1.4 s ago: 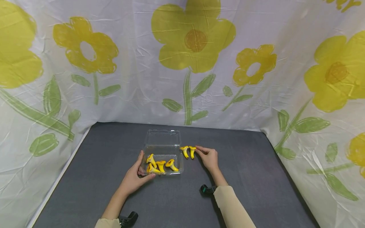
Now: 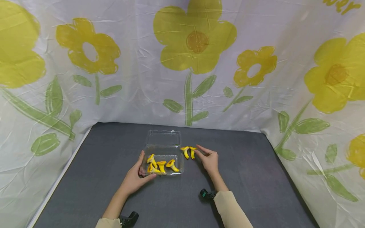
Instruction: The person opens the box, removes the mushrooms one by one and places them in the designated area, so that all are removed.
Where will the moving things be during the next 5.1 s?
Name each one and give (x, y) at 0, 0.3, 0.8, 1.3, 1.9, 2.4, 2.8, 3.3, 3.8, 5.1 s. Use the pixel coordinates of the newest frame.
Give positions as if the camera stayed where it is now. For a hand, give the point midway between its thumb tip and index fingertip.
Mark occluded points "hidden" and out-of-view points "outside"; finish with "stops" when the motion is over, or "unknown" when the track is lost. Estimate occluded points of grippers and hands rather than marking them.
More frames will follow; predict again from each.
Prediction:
yellow chanterelle mushroom: (172, 165) (172, 165) (172, 165) (172, 165) (172, 165) (171, 166) (170, 166) (170, 167) (171, 166) (176, 156)
right hand: (192, 148) (187, 148) (178, 149) (172, 155) (169, 160) (168, 163) (168, 163) (168, 162) (168, 161) (175, 152)

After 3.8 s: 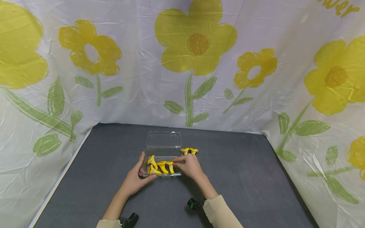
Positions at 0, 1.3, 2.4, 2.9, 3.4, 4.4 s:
yellow chanterelle mushroom: (171, 167) (177, 158) (200, 153) stops
right hand: (169, 162) (176, 154) (200, 149) (202, 151) stops

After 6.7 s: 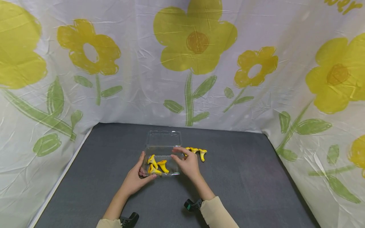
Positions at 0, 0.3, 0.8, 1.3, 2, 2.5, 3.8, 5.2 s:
yellow chanterelle mushroom: (163, 166) (163, 166) (163, 166) (163, 166) (162, 166) (162, 166) (163, 166) (178, 156)
right hand: (169, 152) (168, 153) (167, 157) (164, 159) (162, 162) (161, 161) (163, 161) (179, 152)

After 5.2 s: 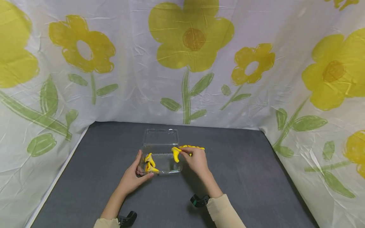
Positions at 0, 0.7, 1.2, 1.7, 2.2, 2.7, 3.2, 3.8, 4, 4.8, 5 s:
yellow chanterelle mushroom: (176, 154) (186, 156) (185, 163) stops
right hand: (177, 150) (187, 153) (186, 159) (185, 160) (185, 160) (185, 160) (186, 158) (182, 152) (179, 151) (160, 152) (156, 151)

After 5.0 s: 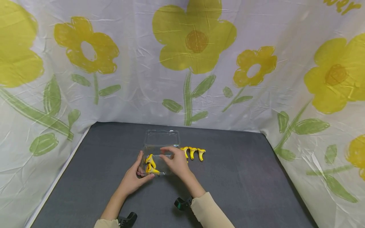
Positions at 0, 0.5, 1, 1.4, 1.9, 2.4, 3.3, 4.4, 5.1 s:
yellow chanterelle mushroom: (151, 160) (151, 160) (151, 160) (151, 161) (151, 163) (151, 162) (157, 160) (171, 157) (185, 157)
right hand: (157, 152) (153, 151) (148, 154) (149, 157) (148, 158) (148, 157) (155, 155) (170, 153) (185, 153)

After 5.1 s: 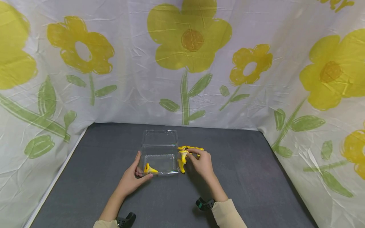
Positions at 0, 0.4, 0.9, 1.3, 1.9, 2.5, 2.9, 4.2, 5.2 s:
yellow chanterelle mushroom: (183, 156) (192, 160) (192, 164) stops
right hand: (183, 152) (191, 156) (191, 161) (191, 161) (191, 161) (194, 161) (195, 158) (155, 148) (144, 165)

